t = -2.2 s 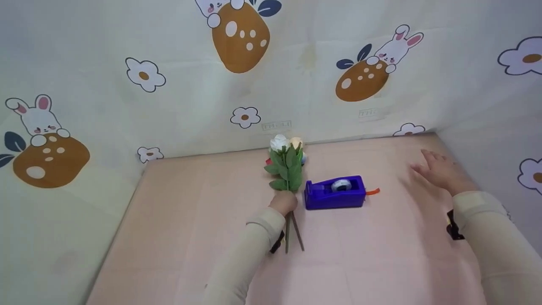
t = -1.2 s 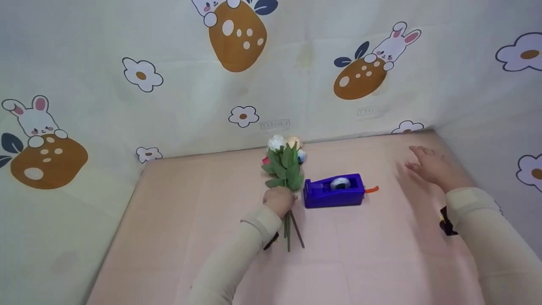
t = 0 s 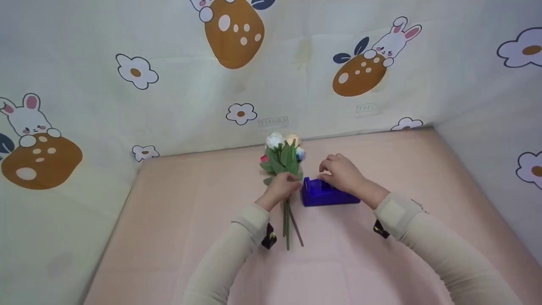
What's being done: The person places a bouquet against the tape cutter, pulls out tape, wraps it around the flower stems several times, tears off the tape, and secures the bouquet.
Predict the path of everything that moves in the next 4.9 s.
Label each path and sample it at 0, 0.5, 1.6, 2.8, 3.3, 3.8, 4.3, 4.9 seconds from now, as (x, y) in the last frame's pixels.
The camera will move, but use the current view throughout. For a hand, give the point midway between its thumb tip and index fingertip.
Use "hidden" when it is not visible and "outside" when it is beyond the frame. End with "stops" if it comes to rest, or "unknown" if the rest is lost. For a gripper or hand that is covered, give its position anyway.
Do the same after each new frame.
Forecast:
strip of clear tape: hidden hidden (318, 182) (321, 177) (315, 179) (292, 181) (290, 186) (290, 187)
left hand: (297, 184) (298, 177) (311, 183) (312, 177) (302, 178) (274, 183) (273, 193) (273, 191)
right hand: (317, 180) (305, 198) (299, 201) (301, 201) (304, 200) stops

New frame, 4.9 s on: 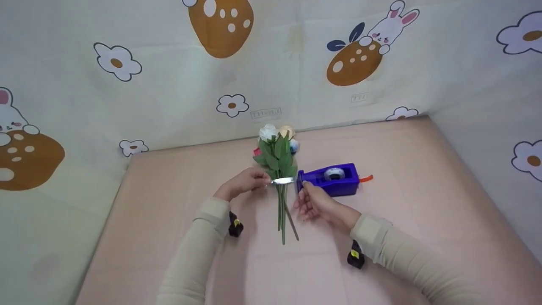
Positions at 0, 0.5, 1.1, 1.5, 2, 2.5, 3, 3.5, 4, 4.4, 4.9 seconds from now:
bouquet of artificial flowers: (279, 169) (279, 169) (279, 169) (279, 169) (280, 169) (279, 170) (280, 169) (278, 169) (277, 168) (270, 171) (267, 170)
left hand: (267, 185) (260, 178) (271, 197) (274, 198) (276, 196) (278, 196) (278, 196) (278, 195) (277, 194) (271, 193) (269, 192)
right hand: (300, 193) (300, 193) (300, 193) (300, 193) (300, 193) (300, 194) (287, 212) (280, 212) (280, 209) (271, 202) (270, 202)

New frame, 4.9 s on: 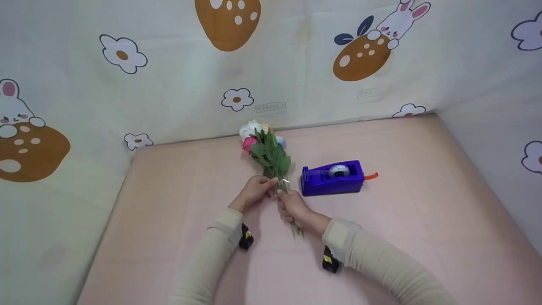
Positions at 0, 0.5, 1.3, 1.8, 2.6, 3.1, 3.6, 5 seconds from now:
bouquet of artificial flowers: (274, 165) (272, 164) (264, 161) (269, 161) (259, 160) stops
strip of clear tape: (285, 181) (287, 180) hidden hidden (272, 182) (279, 177) (281, 178) (274, 182)
left hand: (273, 188) (270, 191) (262, 188) (260, 187) (259, 182) (258, 186) (268, 185) (267, 181)
right hand: (273, 198) (272, 200) (259, 197) (269, 200) (262, 200) (261, 197) (261, 195) (262, 189)

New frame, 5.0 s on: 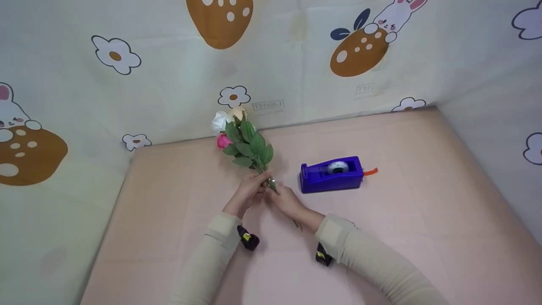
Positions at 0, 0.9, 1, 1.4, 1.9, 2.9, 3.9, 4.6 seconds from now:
bouquet of artificial flowers: (255, 157) (257, 151) (257, 150) (258, 152) (259, 150) (265, 151) (269, 150) (269, 146)
left hand: (265, 179) (269, 172) (271, 171) (274, 175) (274, 174) (276, 176) (278, 178) (281, 177)
right hand: (261, 187) (270, 190) (270, 191) (272, 194) (271, 193) (274, 195) (277, 196) (279, 195)

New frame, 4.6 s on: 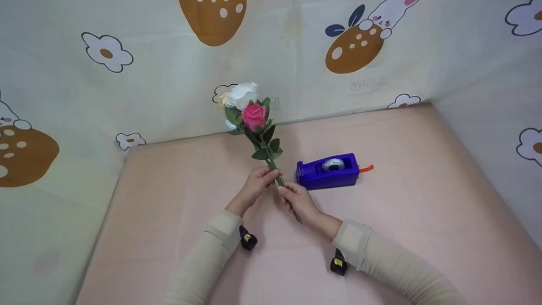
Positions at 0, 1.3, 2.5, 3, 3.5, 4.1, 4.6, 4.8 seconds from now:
bouquet of artificial flowers: (265, 144) (274, 141) (275, 139) (276, 145) (271, 148) (274, 144) stops
left hand: (277, 175) (280, 176) (285, 172) (287, 173) (284, 173) (286, 170) stops
right hand: (276, 193) (277, 193) (279, 188) (279, 192) (280, 190) (285, 185) stops

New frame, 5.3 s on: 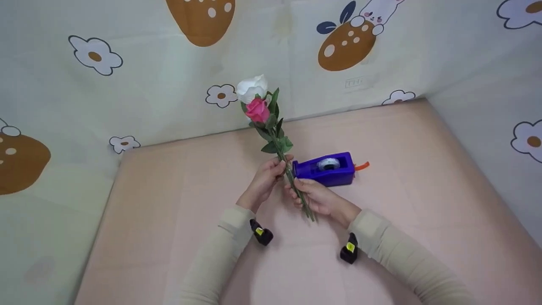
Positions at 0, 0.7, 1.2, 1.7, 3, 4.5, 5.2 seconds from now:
bouquet of artificial flowers: (275, 139) (276, 139) (275, 143) (275, 144) (276, 147) (277, 150) (263, 149)
strip of clear tape: hidden hidden (289, 172) (291, 172) (288, 174) (287, 177) (273, 181)
left hand: (286, 163) (287, 168) (285, 167) (279, 166) (280, 169) (281, 171) (268, 175)
right hand: (286, 185) (286, 188) (288, 189) (298, 179) (294, 172) (295, 172) (281, 174)

